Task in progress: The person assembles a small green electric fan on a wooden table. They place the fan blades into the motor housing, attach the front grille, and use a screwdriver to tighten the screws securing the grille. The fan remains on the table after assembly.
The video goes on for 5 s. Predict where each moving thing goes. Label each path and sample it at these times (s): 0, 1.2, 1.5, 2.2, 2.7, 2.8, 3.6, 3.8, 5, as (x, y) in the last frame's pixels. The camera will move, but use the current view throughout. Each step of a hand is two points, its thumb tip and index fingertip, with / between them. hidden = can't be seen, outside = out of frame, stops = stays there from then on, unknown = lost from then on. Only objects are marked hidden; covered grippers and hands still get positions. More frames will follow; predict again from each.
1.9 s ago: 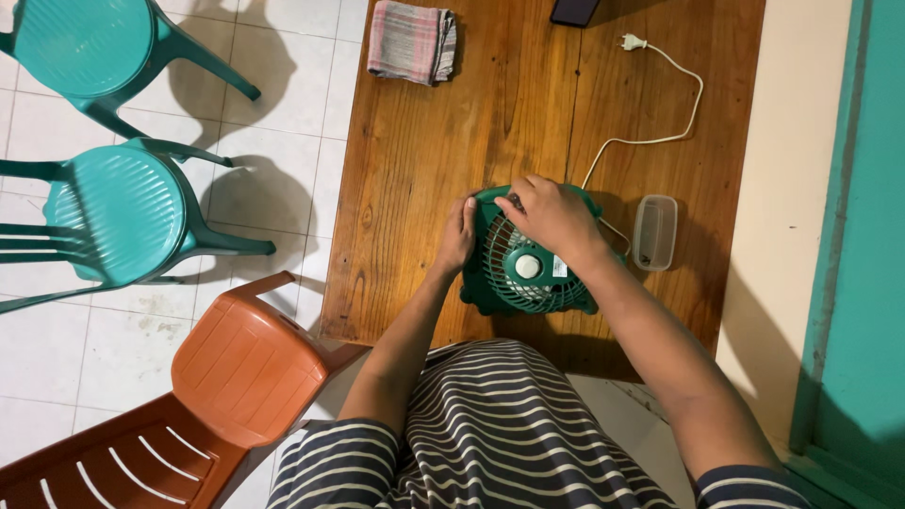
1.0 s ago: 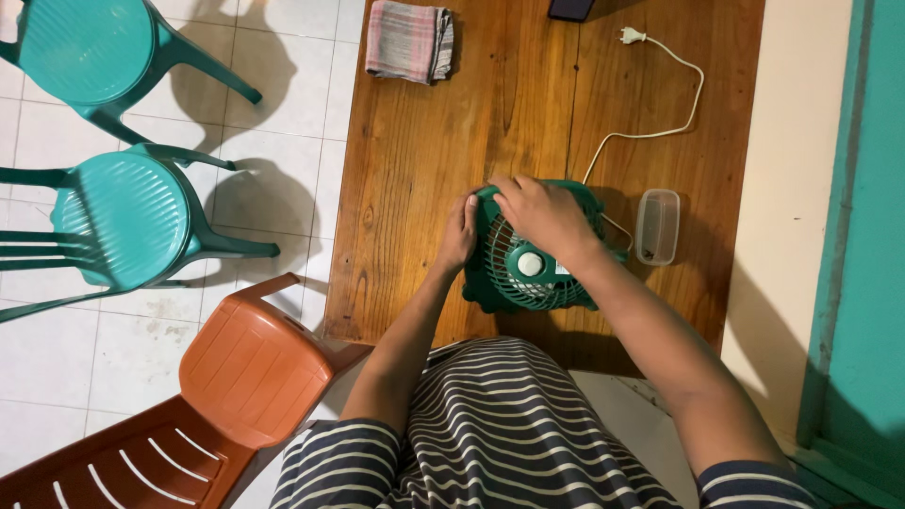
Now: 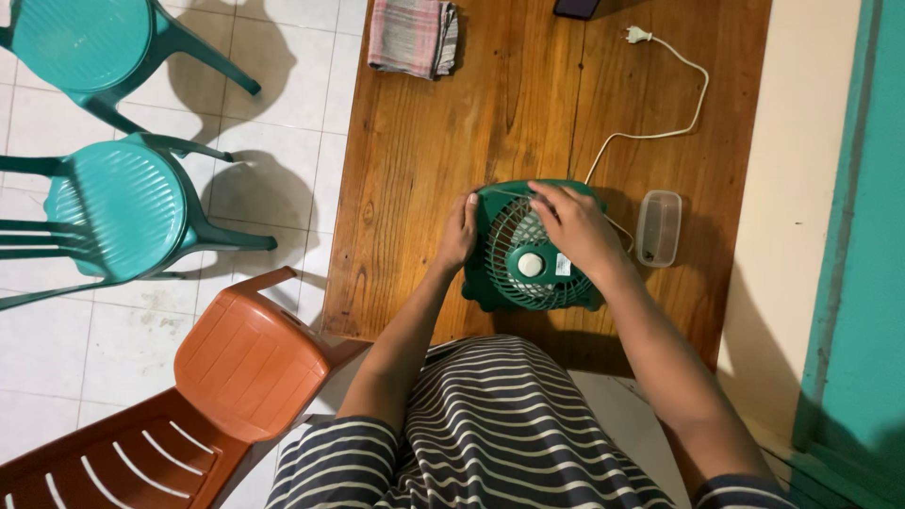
small dark-handled screwdriver: (523, 195) (518, 203) (518, 204) (519, 203) (519, 204) (518, 204) (518, 204) (518, 205) (510, 208)
right hand: (532, 203)/(532, 185) (530, 217)/(527, 202) (528, 217)/(526, 201) (527, 215)/(527, 201) (527, 215)/(529, 203) (527, 215)/(527, 202) (525, 217)/(525, 202) (524, 219)/(523, 203) (515, 215)/(520, 201)

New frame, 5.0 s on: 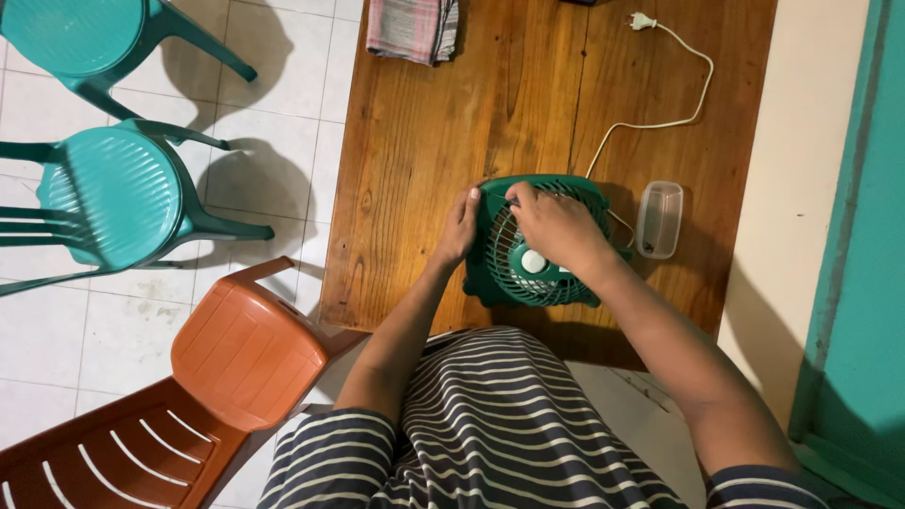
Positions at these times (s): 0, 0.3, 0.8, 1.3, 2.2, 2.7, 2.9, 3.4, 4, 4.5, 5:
right hand: (515, 210)/(521, 195) (510, 209)/(530, 201) (516, 210)/(515, 194) (495, 204)/(504, 193) (510, 194)/(510, 179) (503, 201)/(508, 188) (502, 206)/(505, 189) (503, 195)/(502, 177) (504, 194)/(510, 179) (506, 195)/(508, 187) (502, 204)/(508, 190)

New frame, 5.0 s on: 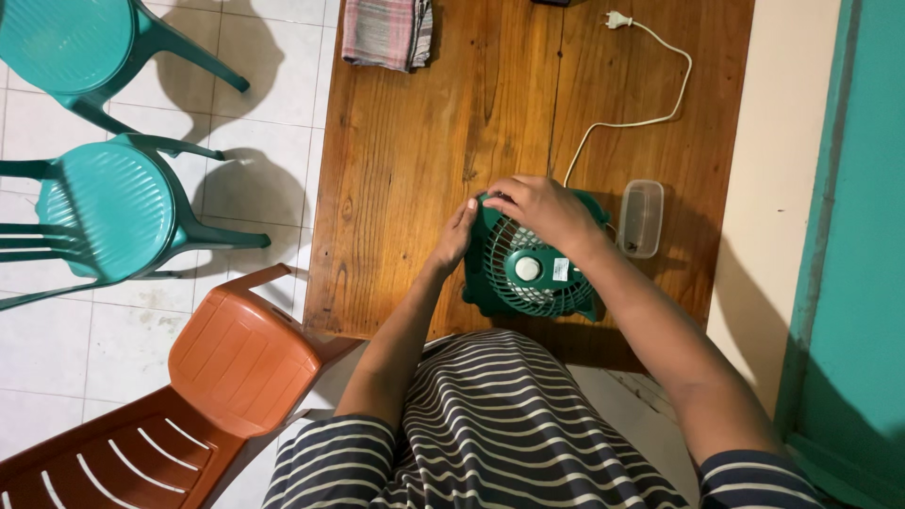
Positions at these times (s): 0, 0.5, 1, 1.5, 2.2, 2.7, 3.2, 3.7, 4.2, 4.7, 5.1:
small dark-handled screwdriver: (499, 197) (501, 196) (502, 198) (501, 196) (501, 198) (505, 195) (507, 194) (505, 192) (526, 191) (518, 205) (515, 207)
left hand: (473, 201)/(487, 194) (473, 202)/(487, 194) (472, 202)/(487, 195) (472, 201)/(486, 195) (472, 200)/(487, 194) (472, 201)/(487, 194) (472, 201)/(487, 195) (472, 201)/(486, 195) (473, 201)/(488, 194) (491, 211)/(490, 189) (492, 212)/(491, 190)
right hand: (491, 207)/(497, 193) (493, 196)/(495, 185) (495, 201)/(503, 194) (498, 204)/(496, 187) (504, 198)/(501, 188) (495, 198)/(503, 188) (503, 198)/(505, 189) (501, 196)/(508, 186) (531, 194)/(529, 187) (527, 213)/(526, 204) (524, 213)/(524, 205)

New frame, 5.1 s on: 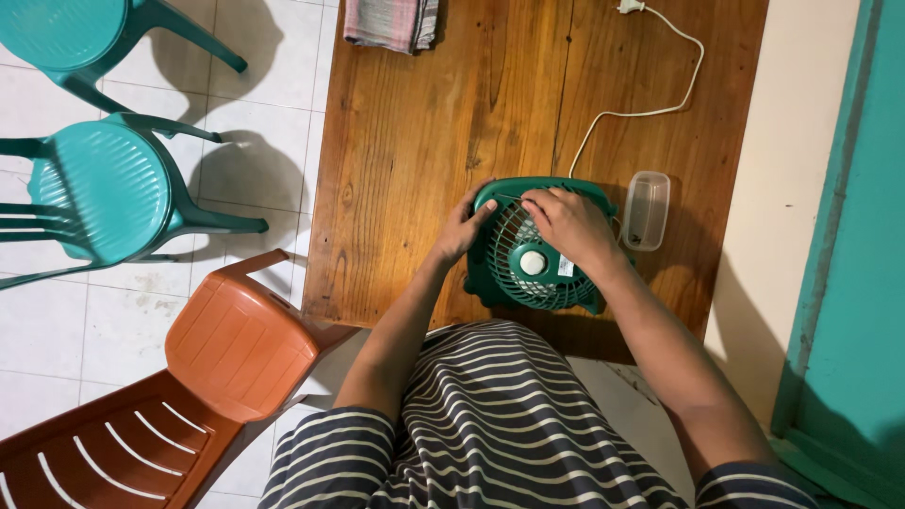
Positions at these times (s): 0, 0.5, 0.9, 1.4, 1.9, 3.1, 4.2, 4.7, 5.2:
right hand: (526, 207)/(527, 198) (523, 206)/(525, 201) (520, 207)/(523, 203) (516, 202)/(530, 193) (504, 198)/(530, 198) (513, 194)/(543, 212) (525, 200)/(541, 190) (519, 208)/(521, 188) (510, 197)/(522, 180)

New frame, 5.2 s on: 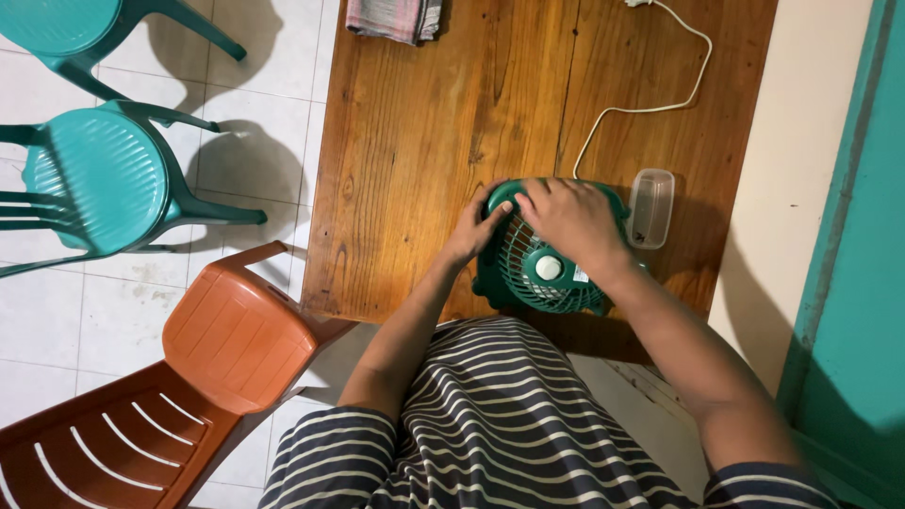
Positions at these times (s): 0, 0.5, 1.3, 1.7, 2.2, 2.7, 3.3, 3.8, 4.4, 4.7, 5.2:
small green electric fan: (550, 247) (550, 249) (539, 236) (533, 222) (533, 222) (528, 222) (530, 223) (525, 218) (523, 218) (530, 212) (530, 212)
small dark-handled screwdriver: (520, 195) (527, 199) (522, 186) (513, 179) (532, 177) (577, 161) (671, 227) (652, 221) (690, 213) (659, 205) (605, 195)
left hand: (510, 205)/(508, 181) (510, 206)/(507, 181) (498, 194)/(496, 170) (487, 180)/(484, 156) (488, 183)/(485, 159) (481, 178)/(477, 162) (484, 174)/(477, 158) (445, 161)/(455, 155) (460, 172)/(457, 158) (478, 181)/(465, 153) (536, 242)/(543, 224)
right hand: (518, 196)/(530, 180) (520, 208)/(528, 193) (525, 188)/(532, 180) (521, 195)/(522, 177) (546, 171)/(555, 198) (598, 185)/(592, 176) (656, 235)/(666, 231) (639, 237)/(655, 230) (652, 222)/(672, 222) (600, 228)/(630, 230) (554, 239)/(585, 231)

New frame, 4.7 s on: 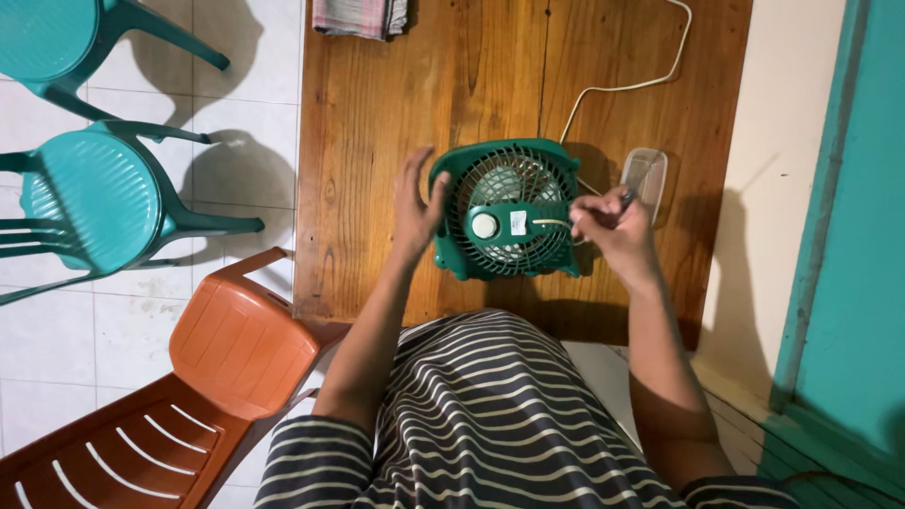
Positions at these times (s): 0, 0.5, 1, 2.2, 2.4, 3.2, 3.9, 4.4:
small dark-handled screwdriver: (633, 188) (576, 183) (589, 205) (557, 212) (567, 216) (547, 215) (532, 213) (574, 216)
left hand: (449, 177)/(433, 150) (507, 237)/(512, 219) (489, 226)/(492, 216) (525, 227)/(516, 174) (517, 229)/(525, 194) (513, 224)/(514, 191) (513, 217)/(513, 187) (511, 216)/(509, 185)
right hand: (576, 216)/(606, 216) (528, 231)/(559, 221) (564, 216)/(562, 213) (541, 226)/(542, 218) (541, 223)/(543, 216) (533, 220)/(534, 216) (534, 217)/(538, 208) (580, 228)/(577, 206)

